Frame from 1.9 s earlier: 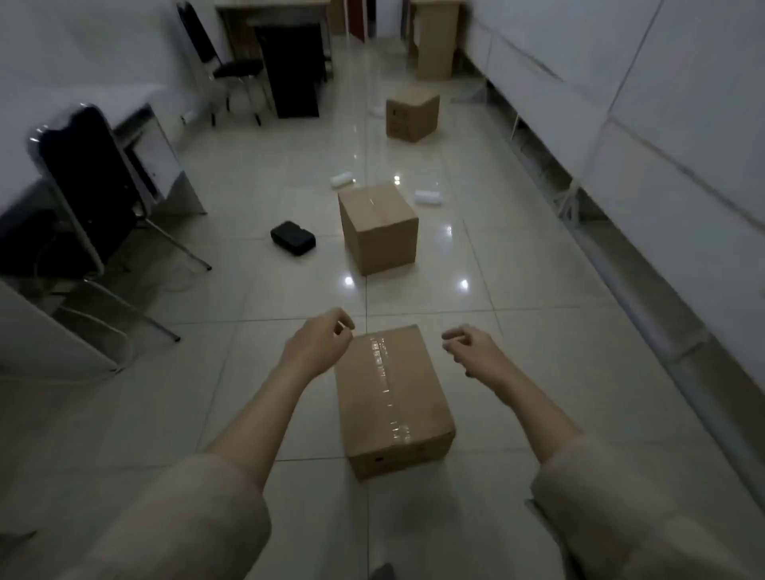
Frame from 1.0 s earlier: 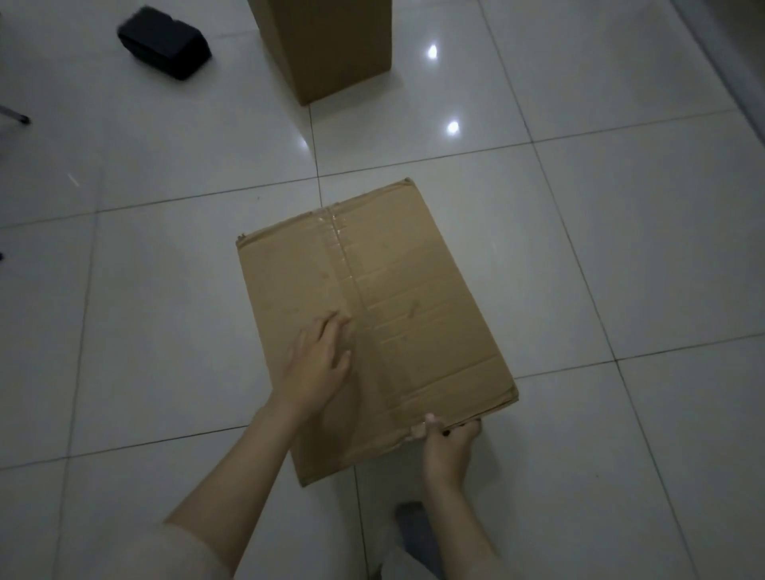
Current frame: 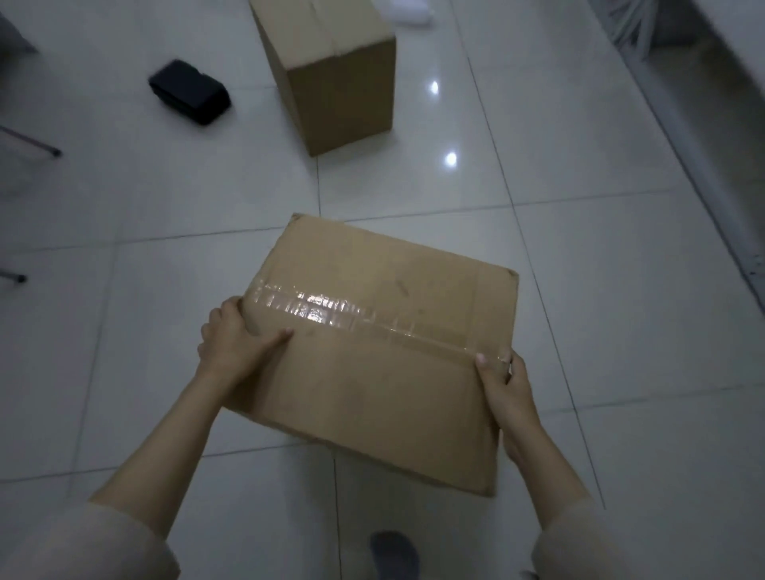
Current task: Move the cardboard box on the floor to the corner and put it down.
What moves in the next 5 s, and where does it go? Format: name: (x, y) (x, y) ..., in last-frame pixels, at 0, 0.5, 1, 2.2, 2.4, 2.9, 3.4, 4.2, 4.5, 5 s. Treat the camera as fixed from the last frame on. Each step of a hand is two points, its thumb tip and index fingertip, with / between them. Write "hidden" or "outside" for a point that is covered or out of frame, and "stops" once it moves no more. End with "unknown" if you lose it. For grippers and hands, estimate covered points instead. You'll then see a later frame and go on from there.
taped brown cardboard box: (377, 353) outside outside outside outside outside outside outside outside outside

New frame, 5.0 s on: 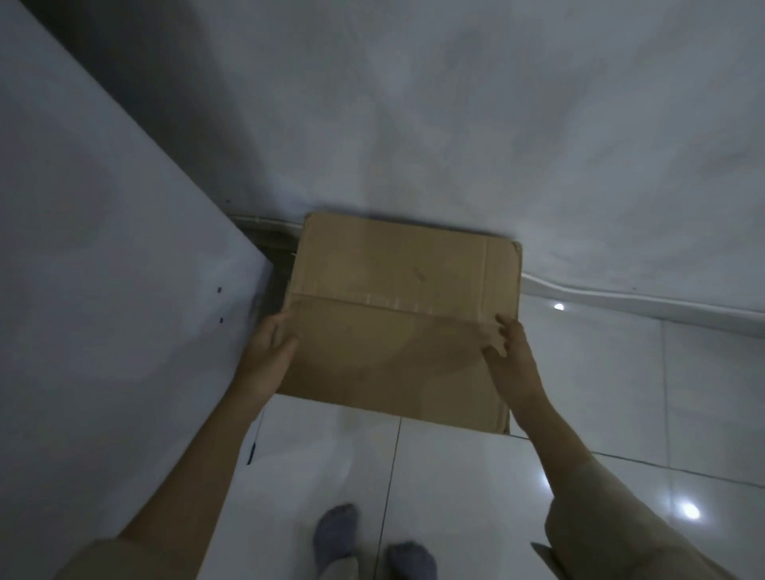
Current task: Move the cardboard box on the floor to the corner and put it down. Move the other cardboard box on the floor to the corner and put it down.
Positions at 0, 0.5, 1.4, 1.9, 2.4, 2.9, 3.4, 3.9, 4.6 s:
taped brown cardboard box: (400, 321) (412, 342) stops
left hand: (293, 334)/(294, 311) outside unknown
right hand: (483, 348)/(491, 321) (320, 474)/(278, 434) unknown

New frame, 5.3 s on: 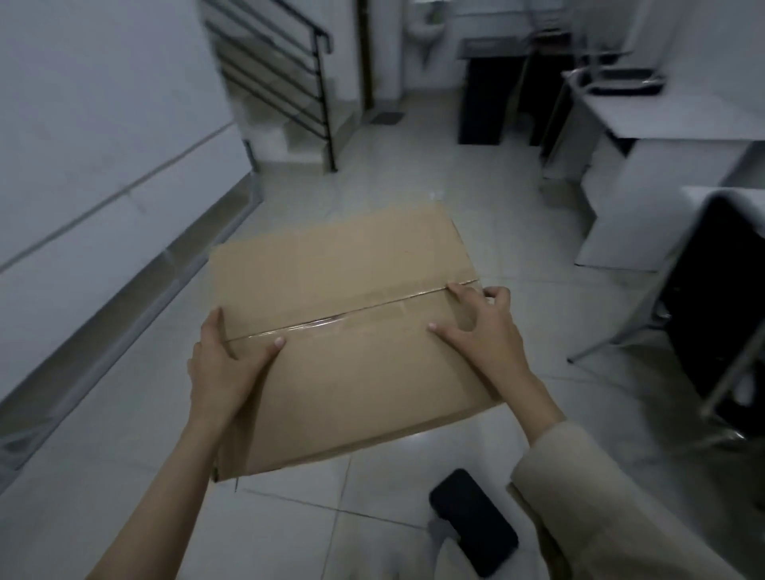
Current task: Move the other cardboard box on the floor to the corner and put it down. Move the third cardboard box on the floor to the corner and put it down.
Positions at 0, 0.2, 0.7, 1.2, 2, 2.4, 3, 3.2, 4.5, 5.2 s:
taped brown cardboard box: (350, 338) (449, 378) outside hidden outside outside outside stops
left hand: (282, 338)/(219, 307) (382, 359)/(321, 305) outside unknown
right hand: (430, 327)/(451, 284) (572, 398)/(608, 350) unknown

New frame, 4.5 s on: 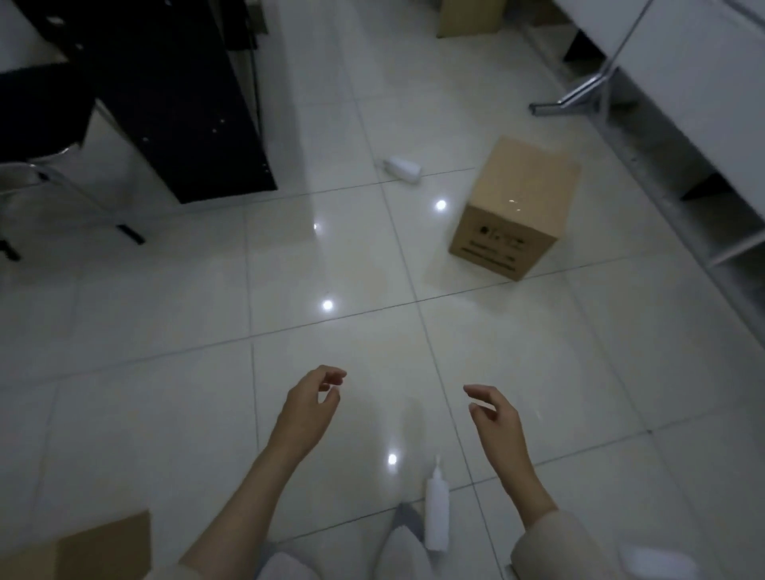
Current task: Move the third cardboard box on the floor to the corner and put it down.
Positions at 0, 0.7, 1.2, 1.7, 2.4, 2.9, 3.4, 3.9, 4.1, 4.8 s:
taped brown cardboard box: (516, 207) (516, 207) (516, 207) (516, 207) (515, 207) (523, 206) (588, 162) (634, 100) (592, 113) (164, 180)
left hand: (339, 385)/(352, 373) (469, 173)/(485, 169) (506, 94)/(518, 96) (545, 69)/(554, 74) (519, 162)/(528, 150) (534, 162)/(539, 144) (603, 100)/(605, 81) (649, 22)/(668, 13) (627, 37)/(666, 28) (245, 136)/(315, 169)
right hand: (479, 408)/(468, 389) (579, 228)/(570, 219) (576, 171)/(570, 167) (583, 149)/(580, 151) (505, 213)/(519, 231) (520, 212)/(530, 235) (592, 163)/(608, 193) (608, 65)/(622, 106) (539, 70)/(538, 105) (44, 83)/outside

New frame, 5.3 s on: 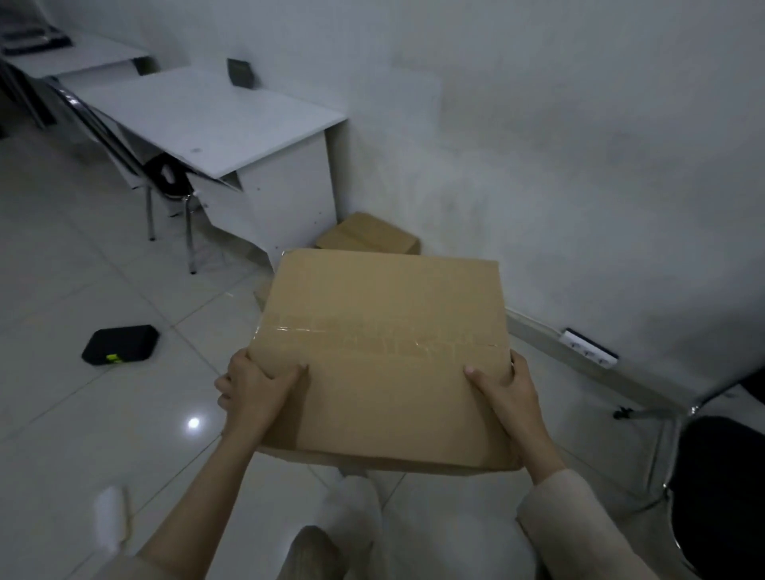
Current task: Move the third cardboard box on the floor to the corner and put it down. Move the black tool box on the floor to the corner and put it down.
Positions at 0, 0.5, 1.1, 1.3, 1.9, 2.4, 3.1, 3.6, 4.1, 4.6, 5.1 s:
taped brown cardboard box: (386, 356) (422, 225) (452, 286) (450, 292) (340, 273) stops
black tool box with green latch: (121, 344) (121, 344) (121, 344) (121, 344) (121, 344) (121, 344) (121, 344) (121, 344) (121, 344) (121, 342) (105, 322)
left hand: (302, 361)/(244, 349) (366, 247)/(335, 240) (405, 287)/(395, 283) (408, 293)/(401, 292) (393, 285)/(391, 283) (274, 308)/(272, 306) (89, 349)/(92, 344) (53, 323)/(59, 320) (48, 322)/(50, 321) (104, 340)/(88, 352) (86, 324)/(77, 337)
right hand: (469, 365)/(497, 347) (476, 267)/(503, 266) (484, 324)/(498, 322) (484, 331)/(494, 326) (447, 306)/(446, 299) (341, 299)/(335, 293) (168, 317)/(160, 313) (130, 301)/(129, 299) (107, 304)/(120, 300) (135, 334)/(157, 328) (116, 309)/(138, 306)

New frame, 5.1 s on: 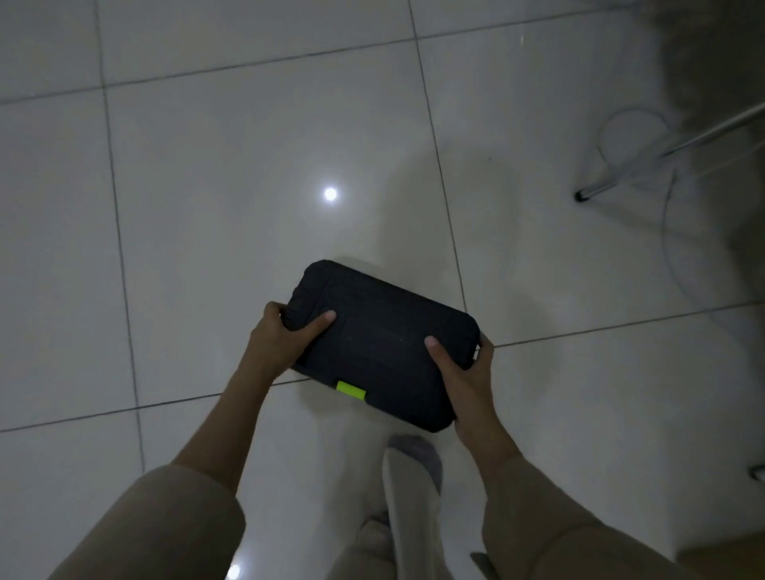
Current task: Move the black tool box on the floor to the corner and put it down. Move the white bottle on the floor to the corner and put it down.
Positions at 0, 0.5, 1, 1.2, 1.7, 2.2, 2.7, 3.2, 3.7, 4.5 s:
black tool box with green latch: (380, 344) hidden hidden hidden hidden hidden outside outside outside outside

